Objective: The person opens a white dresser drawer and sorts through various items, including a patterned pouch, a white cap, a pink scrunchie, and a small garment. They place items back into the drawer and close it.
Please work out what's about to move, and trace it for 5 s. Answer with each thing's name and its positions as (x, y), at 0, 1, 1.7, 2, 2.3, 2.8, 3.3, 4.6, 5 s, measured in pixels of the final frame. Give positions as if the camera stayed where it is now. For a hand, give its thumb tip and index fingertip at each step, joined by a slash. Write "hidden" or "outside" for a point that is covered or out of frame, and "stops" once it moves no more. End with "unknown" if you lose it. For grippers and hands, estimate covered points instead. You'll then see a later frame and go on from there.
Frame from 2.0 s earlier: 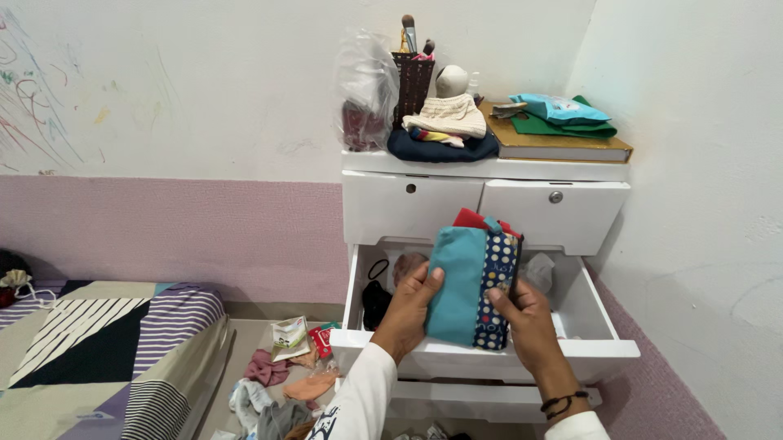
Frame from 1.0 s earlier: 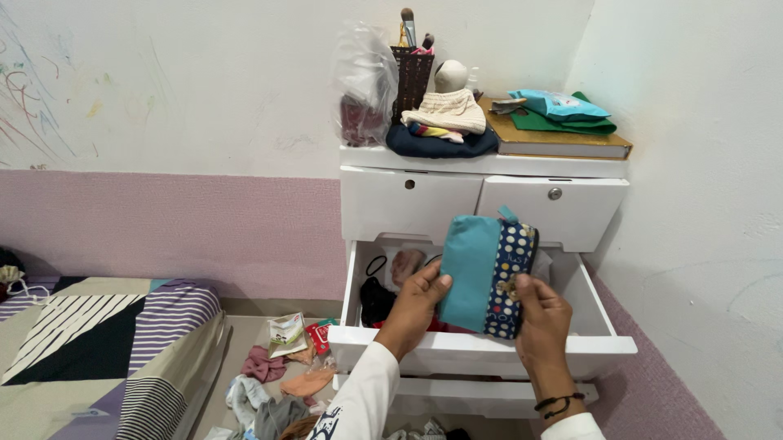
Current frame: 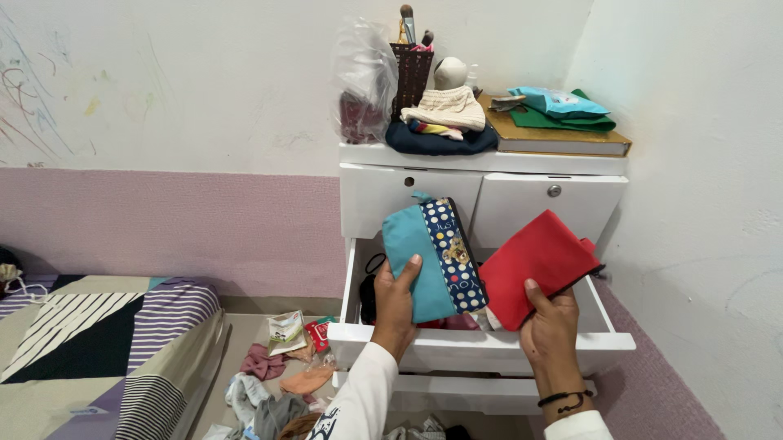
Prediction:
teal pouch with polka-dot band: (433, 260) (454, 292) (450, 271) (457, 268) (460, 272) (450, 272) (459, 282) (468, 290) (470, 287)
small red pouch: (538, 269) (485, 295) (466, 280) (477, 290) (479, 294) (536, 267) (526, 271) (518, 285) (510, 288)
left hand: (418, 258)/(418, 251) (452, 272)/(462, 286) (452, 270)/(452, 271) (462, 276)/(458, 269) (466, 281)/(461, 277) (423, 255)/(433, 271) (466, 282)/(455, 280) (485, 304)/(433, 237) (486, 299)/(436, 237)
right hand: (529, 280)/(543, 260) (510, 303)/(503, 304) (526, 271)/(510, 253) (495, 285)/(502, 254) (501, 283)/(505, 266) (550, 270)/(558, 261) (531, 274)/(532, 261) (509, 290)/(505, 267) (527, 273)/(516, 277)

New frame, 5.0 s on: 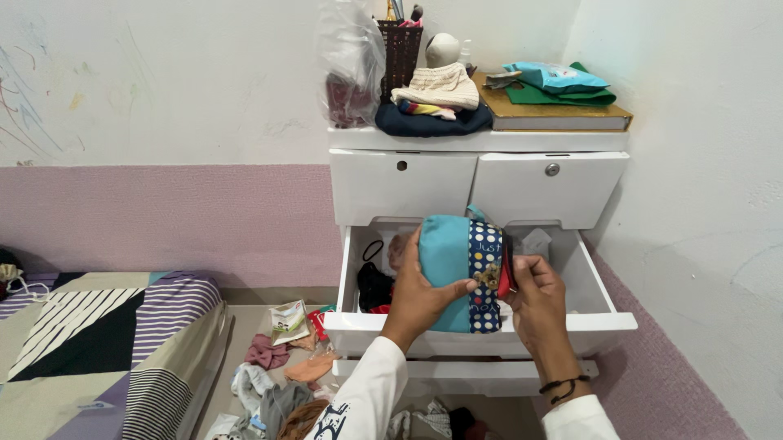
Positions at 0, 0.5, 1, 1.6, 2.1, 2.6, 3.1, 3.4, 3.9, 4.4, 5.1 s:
teal pouch with polka-dot band: (462, 274) (469, 273) (463, 268) (441, 259) (360, 240) (351, 239) (356, 240) (353, 240) (349, 241) (351, 243) (341, 242)
small red pouch: (504, 274) hidden hidden hidden (374, 213) (365, 214) (368, 213) (365, 212) (359, 212) (362, 214) (345, 214)
red satin cloth: hidden (390, 301) (390, 301) (390, 301) (390, 301) (390, 301) (390, 301) (390, 301) (390, 301) (383, 299) (421, 255)
pink satin scrunchie: hidden hidden hidden hidden (419, 292) (419, 292) (419, 292) (419, 292) (419, 292) (390, 288) (433, 295)
small pale pink garment: hidden hidden hidden (494, 298) (494, 298) (485, 258) (463, 294) (450, 275) (434, 293) hidden hidden
dark navy cloth: hidden hidden hidden hidden hidden (463, 261) (464, 278) (453, 244) (485, 252) stops
left hand: (478, 286)/(427, 224) (484, 294)/(432, 226) (483, 292)/(430, 222) (449, 259)/(419, 234) (358, 238)/(344, 224) (345, 239)/(342, 223) (349, 240)/(343, 227) (345, 241)/(342, 227) (342, 241)/(340, 227) (342, 243)/(339, 229) (331, 242)/(333, 228)
right hand: (521, 258)/(511, 262) (506, 265)/(507, 264) (494, 272)/(495, 274) (500, 263)/(486, 265) (487, 321)/(512, 302) (486, 247)/(479, 260) (484, 324)/(482, 307) (474, 267)/(472, 257) (474, 267)/(464, 242) (401, 314)/(404, 280) (439, 263)/(439, 266)

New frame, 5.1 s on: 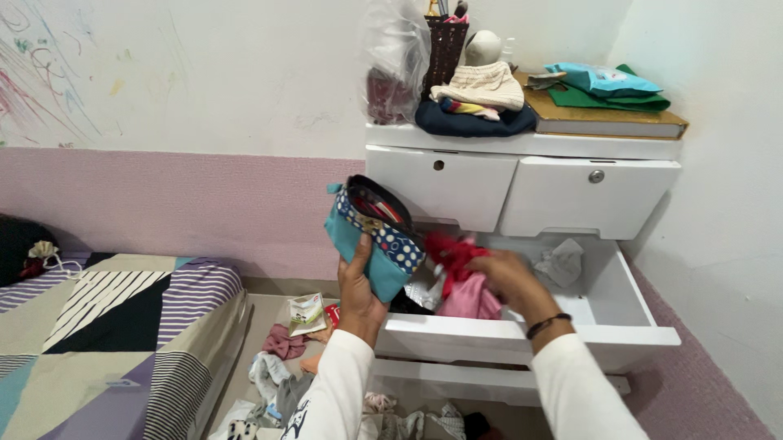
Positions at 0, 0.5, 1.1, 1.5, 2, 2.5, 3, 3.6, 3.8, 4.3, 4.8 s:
cream baseball cap: (474, 262) (474, 262) (474, 262) (474, 262) (451, 283) (482, 272) (496, 265) (517, 255) stops
red satin cloth: (453, 255) (467, 272) (560, 283) stops
pink satin scrunchie: (470, 299) (527, 292) (589, 283) stops
small pale pink garment: hidden (553, 305) (578, 320) (578, 320) (578, 320) hidden hidden hidden hidden hidden hidden
black oval case: hidden hidden hidden hidden (472, 273) (494, 261) (482, 261) hidden hidden hidden (241, 398)
right hand: (470, 265)/(468, 268) (472, 269)/(490, 259) (417, 314)/(414, 305) (417, 320)/(411, 307) (461, 280)/(462, 273) (489, 251)/(503, 251) (488, 239)/(486, 243) (457, 260)/(453, 265) (467, 285)/(464, 273) (456, 285)/(444, 266) (454, 271)/(457, 254)

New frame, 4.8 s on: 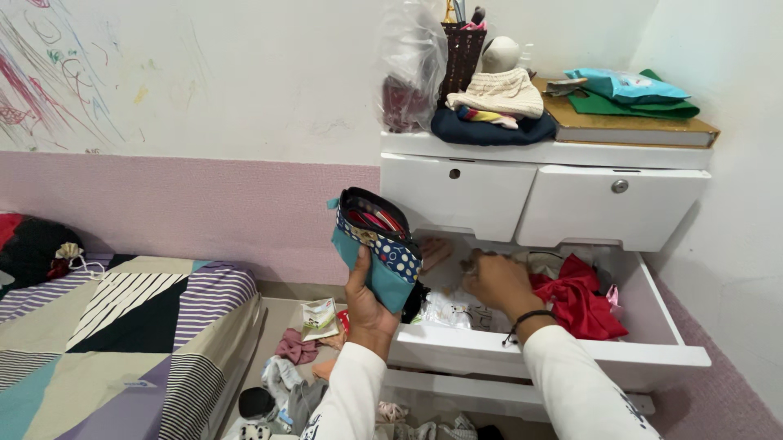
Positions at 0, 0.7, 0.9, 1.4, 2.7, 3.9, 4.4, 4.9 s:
teal pouch with polka-dot band: (377, 249) (373, 250) (369, 251) (375, 249) (396, 259) (491, 298) (491, 304) (494, 321)
small red pouch: (378, 220) (379, 220) (372, 220) (378, 221) (416, 229) (502, 265) (499, 276) hidden
fuzzy dusty-pink item: (434, 253) (434, 253) (434, 253) hidden (488, 295) hidden hidden hidden
black fabric item: (414, 302) (478, 319) (497, 324) hidden hidden hidden hidden hidden
left hand: (363, 249)/(374, 233) (363, 252)/(369, 233) (357, 251)/(368, 235) (363, 254)/(368, 235) (388, 256)/(387, 237) (492, 344)/(477, 262) (470, 314)/(472, 263) (471, 319)/(486, 283)
right hand: (469, 283)/(473, 265) (481, 331)/(489, 323) (484, 320)/(483, 310) (436, 279)/(426, 274) (488, 329)/(488, 328) (491, 291)/(506, 285) (466, 318)/(473, 312) (475, 297)/(484, 306)

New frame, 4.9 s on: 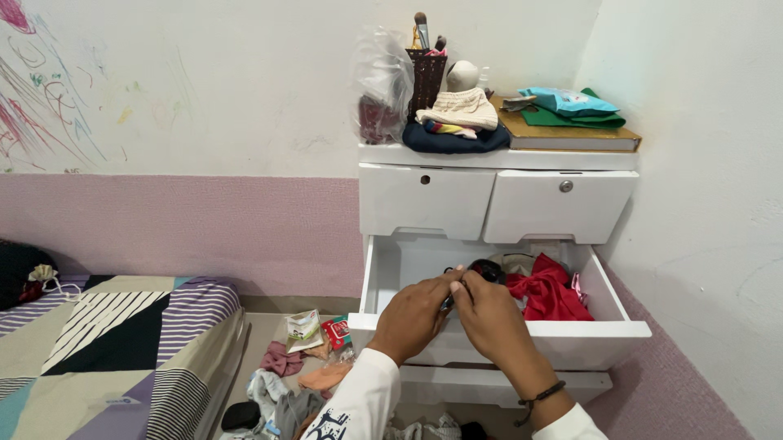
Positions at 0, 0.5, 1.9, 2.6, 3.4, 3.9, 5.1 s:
teal pouch with polka-dot band: (467, 284) (454, 281) (433, 291) (417, 276) stops
cream baseball cap: (519, 265) (519, 265) (519, 265) (519, 265) (519, 265) hidden (499, 286)
red satin cloth: (548, 291) (548, 291) (548, 291) (548, 291) (538, 296) (478, 277) (416, 300)
left hand: (450, 302)/(462, 270) (450, 299)/(459, 270) (436, 286)/(417, 258) (363, 257)/(367, 243) (384, 256)/(399, 261) (424, 269)/(420, 257) (435, 277)/(432, 281)
right hand: (453, 282)/(461, 291) (470, 274)/(473, 282) (473, 246)/(463, 261) (440, 275)/(446, 274) (530, 286)/(534, 268) (486, 258)/(491, 258) (525, 296)/(528, 284)

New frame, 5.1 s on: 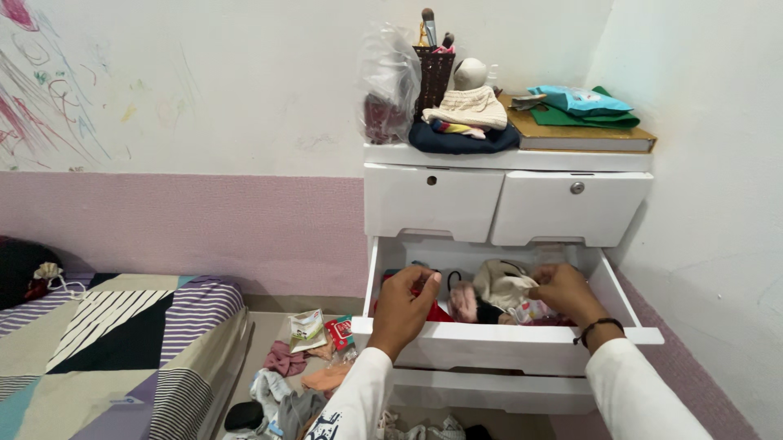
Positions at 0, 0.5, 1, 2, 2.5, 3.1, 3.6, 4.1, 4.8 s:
cream baseball cap: (504, 285) (488, 269) (459, 276) (470, 284) (474, 290) (480, 289) (520, 272) (452, 249) (428, 273)
left hand: (438, 276)/(435, 280) (448, 286)/(438, 266) (426, 262)/(424, 246) (406, 250)/(435, 240) (391, 256)/(423, 243) (405, 256)/(440, 240) (458, 272)/(479, 263) (399, 252)/(418, 240) (385, 282)/(387, 266)
right hand: (530, 294)/(533, 282) (517, 254)/(520, 246) (474, 239)/(472, 242) (505, 255)/(481, 230) (531, 268)/(505, 237) (483, 300)/(484, 268) (526, 251)/(510, 236) (483, 272)/(493, 261) (503, 295)/(507, 285)

